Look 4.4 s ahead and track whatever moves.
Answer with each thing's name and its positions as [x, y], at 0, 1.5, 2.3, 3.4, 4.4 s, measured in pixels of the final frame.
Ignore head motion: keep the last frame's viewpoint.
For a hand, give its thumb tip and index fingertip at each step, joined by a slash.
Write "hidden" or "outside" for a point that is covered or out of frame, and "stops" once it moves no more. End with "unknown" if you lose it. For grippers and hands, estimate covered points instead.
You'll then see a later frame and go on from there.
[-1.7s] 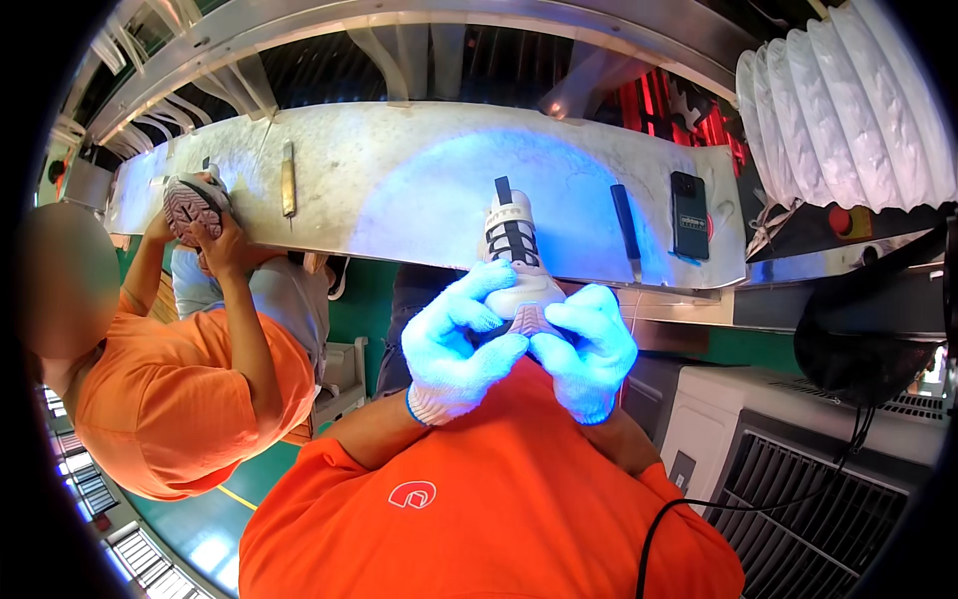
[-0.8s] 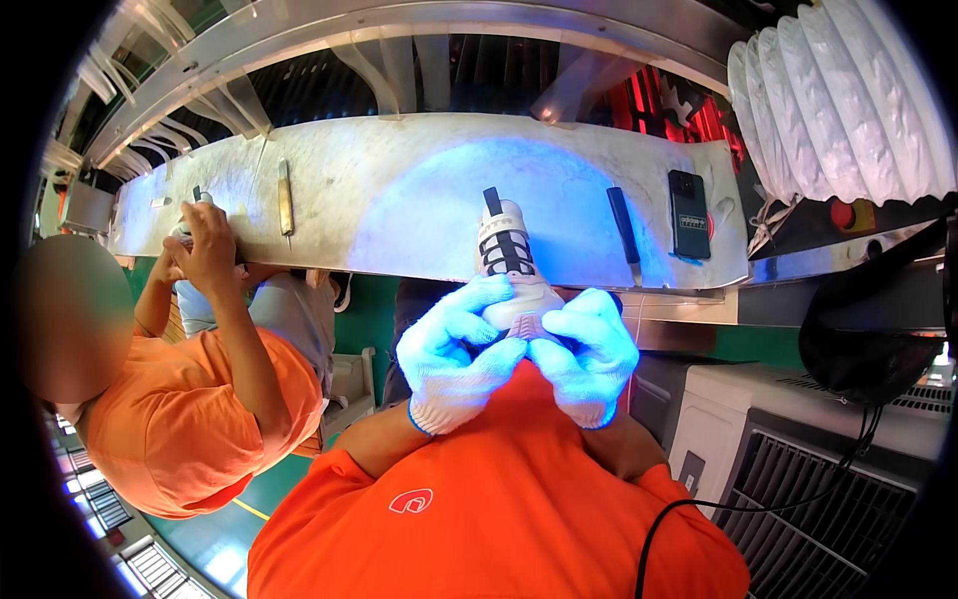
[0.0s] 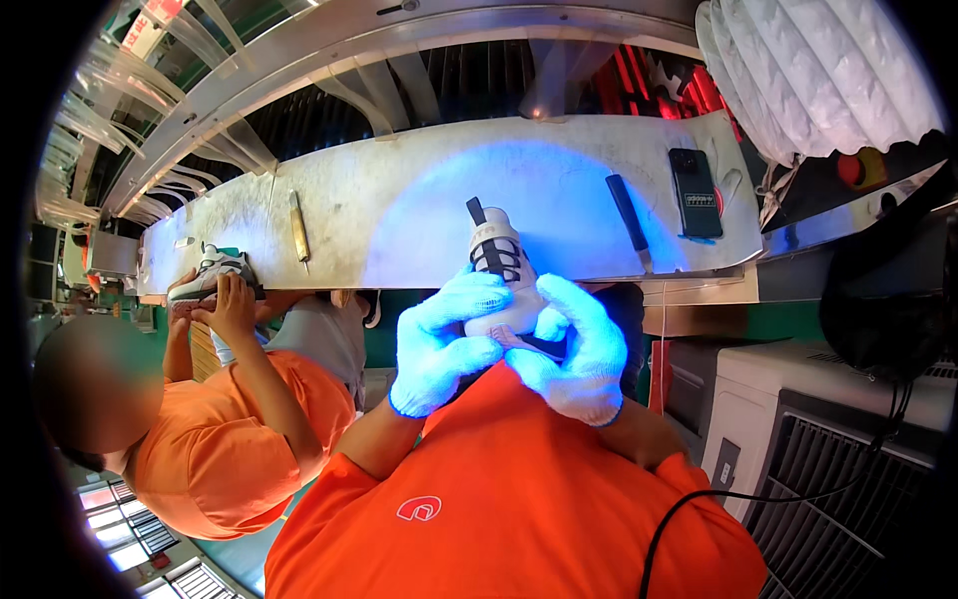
white and black sneaker: [501, 280] [497, 281] [486, 285] [475, 260] [470, 261]
left hand: [495, 359]/[498, 302] [483, 362]/[481, 302] [461, 337]/[446, 293] [458, 323]/[438, 276] [445, 321]/[432, 274]
right hand: [502, 345]/[535, 283] [480, 351]/[500, 284] [468, 348]/[508, 285] [448, 328]/[469, 260] [465, 321]/[492, 279]

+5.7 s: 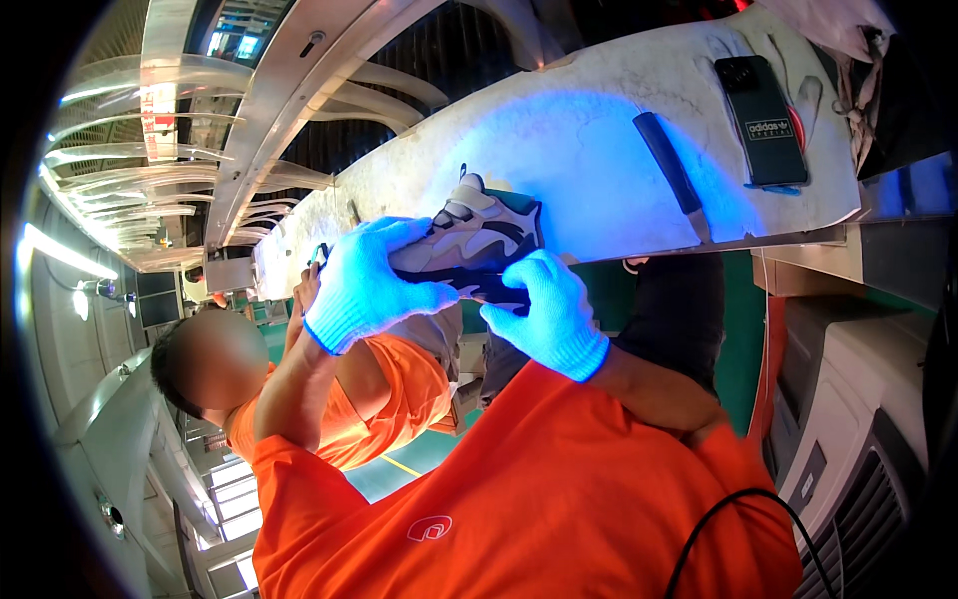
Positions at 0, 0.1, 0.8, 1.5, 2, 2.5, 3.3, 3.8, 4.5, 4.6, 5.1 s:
white and black sneaker: [474, 247] [475, 247] [474, 236] [459, 249] [465, 276] [468, 253] [472, 247] [477, 242] [517, 253] [532, 235] [504, 240]
left hand: [448, 298]/[424, 225] [445, 297]/[422, 224] [446, 291]/[428, 222] [377, 223]/[402, 235] [379, 278]/[407, 304] [413, 238]/[432, 253] [475, 293]/[453, 233] [481, 244]/[461, 238] [488, 296]/[469, 229] [480, 294]/[467, 233] [483, 273]/[448, 200]
right hand: [489, 310]/[510, 279] [488, 301]/[507, 274] [492, 291]/[506, 259] [488, 291]/[474, 211] [509, 313]/[478, 269] [498, 288]/[475, 220] [491, 289]/[463, 228] [487, 279]/[461, 216] [564, 289]/[594, 211] [573, 270]/[586, 204] [559, 281]/[593, 202]

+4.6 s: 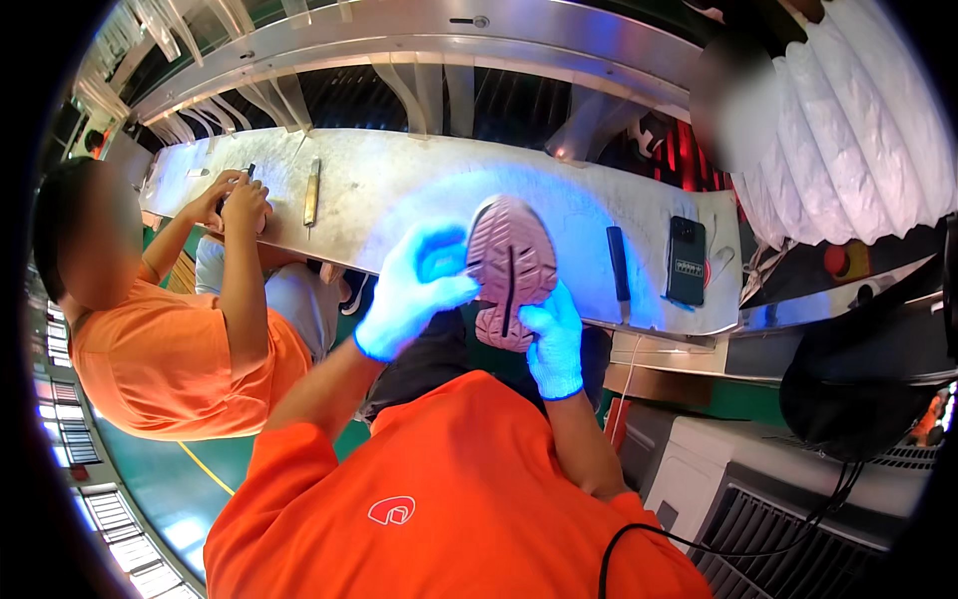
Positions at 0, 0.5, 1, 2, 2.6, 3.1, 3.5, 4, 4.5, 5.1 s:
white and black sneaker: [510, 271] [491, 265] [503, 284] [503, 308] [459, 294] [502, 304] [512, 316] [504, 324] [505, 316] [485, 282]
left hand: [476, 297]/[464, 246] [497, 280]/[478, 212] [502, 298]/[475, 221] [501, 370]/[488, 333] [455, 375]/[433, 345] [499, 383]/[487, 351] [522, 394]/[506, 345] [497, 380]/[500, 304] [497, 378]/[482, 339] [485, 323]/[479, 292]
right hand: [522, 312]/[541, 268] [509, 316]/[550, 268] [531, 316]/[540, 293] [486, 360]/[509, 289] [429, 358]/[463, 292] [484, 389]/[511, 326] [503, 396]/[530, 342] [496, 390]/[526, 341] [488, 378]/[521, 327] [497, 335]/[511, 274]

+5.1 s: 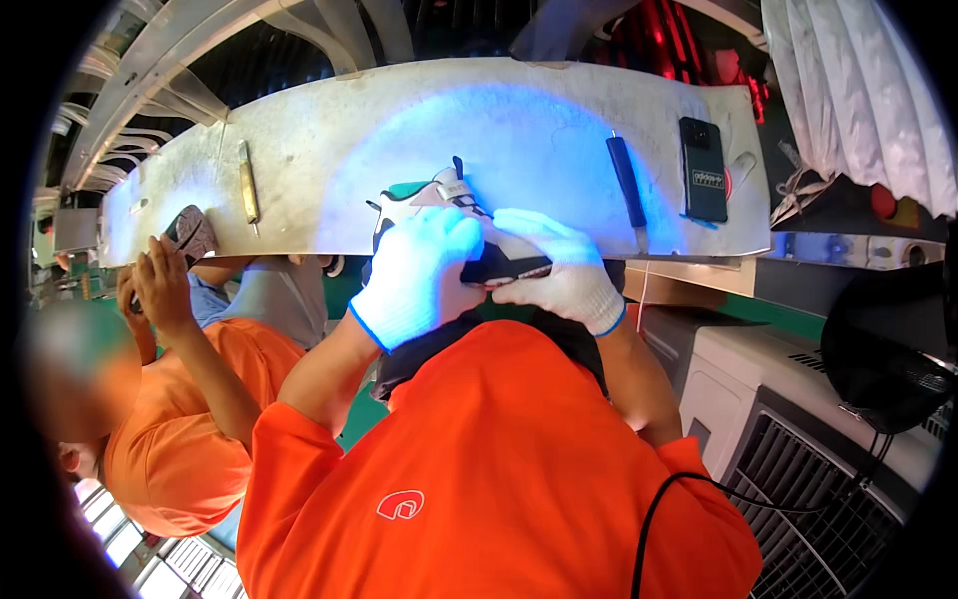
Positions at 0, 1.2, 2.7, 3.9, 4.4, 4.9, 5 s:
white and black sneaker: [472, 237] [461, 227] [500, 215] [573, 205] [568, 194] [572, 230] [576, 233]
left hand: [482, 287]/[467, 253] [489, 277]/[476, 221] [442, 242]/[439, 168] [538, 248]/[503, 156] [533, 239]/[506, 147] [528, 268]/[506, 185] [527, 277]/[518, 179]
right hand: [499, 297]/[501, 219] [510, 282]/[502, 211] [575, 131]/[544, 151] [632, 298]/[608, 109] [677, 224]/[632, 122] [635, 330]/[631, 134] [615, 351]/[610, 139]

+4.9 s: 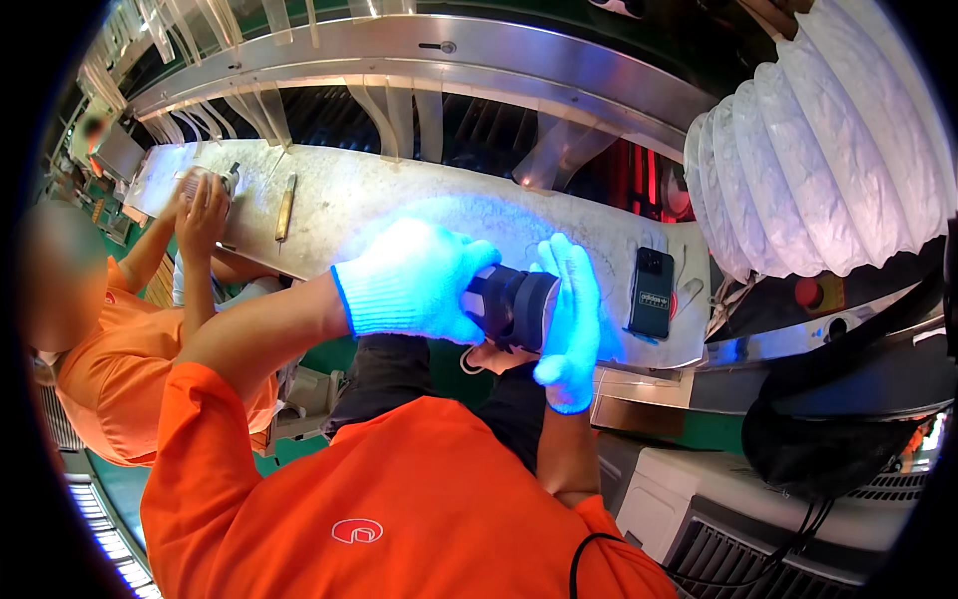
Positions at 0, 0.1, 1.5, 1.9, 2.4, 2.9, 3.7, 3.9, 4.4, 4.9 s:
white and black sneaker: [512, 305] [515, 309] [553, 317] [562, 323] [564, 339] [540, 362] [503, 305] [509, 318] [489, 321] [429, 307]
left hand: [474, 329]/[474, 267] [473, 336]/[485, 265] [511, 337]/[508, 293] [516, 339]/[514, 306] [527, 365]/[540, 318] [522, 404]/[532, 366] [479, 378]/[474, 288] [480, 375]/[479, 302] [459, 374]/[459, 297] [410, 367]/[368, 238]
right hand: [541, 380]/[576, 246] [522, 393]/[558, 247] [593, 347]/[597, 254] [591, 334]/[609, 258] [566, 355]/[605, 292] [591, 375]/[592, 321] [465, 369]/[549, 302] [456, 379]/[550, 318] [434, 378]/[528, 324] [553, 298]/[591, 267]

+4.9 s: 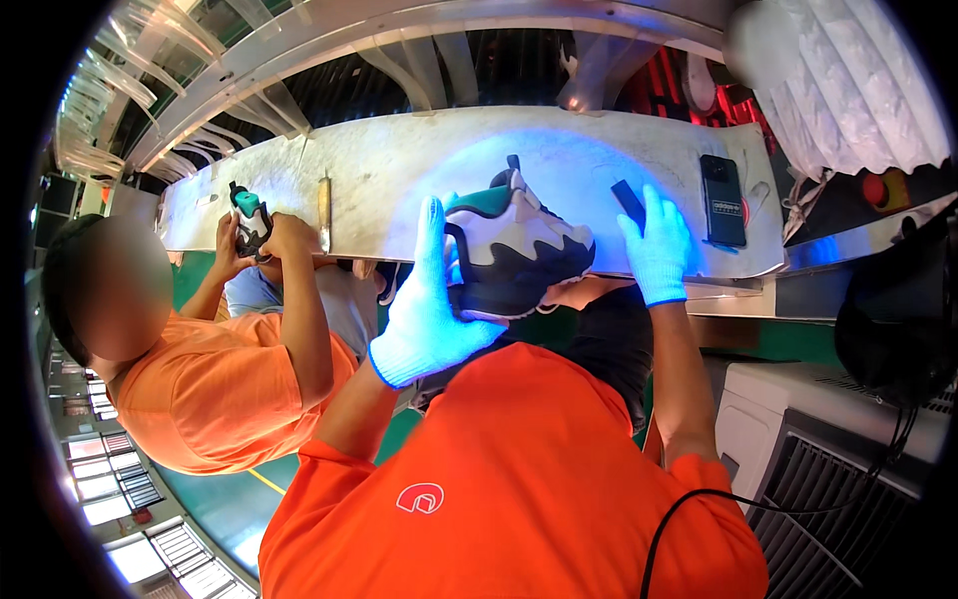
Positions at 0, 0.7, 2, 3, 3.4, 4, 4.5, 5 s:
white and black sneaker: [512, 252] [487, 238] [475, 245] [466, 249] [466, 249] [506, 233] [554, 216] [517, 236]
black-handled scraper tool: [635, 214] [562, 175] [548, 188] [531, 198] [542, 206] [572, 263] [630, 225] [602, 186]
left hand: [502, 319]/[429, 195] [488, 311]/[457, 193] [489, 311]/[453, 226] [472, 292]/[440, 226] [473, 284]/[426, 214] [488, 253]/[456, 195] [550, 262]/[546, 187] [482, 284]/[462, 216]
right hand: [624, 220]/[656, 182] [587, 136]/[556, 175] [591, 158]/[551, 190] [530, 169]/[507, 203] [577, 166]/[545, 191] [539, 282]/[568, 222] [603, 196]/[597, 198] [562, 204]/[560, 176]

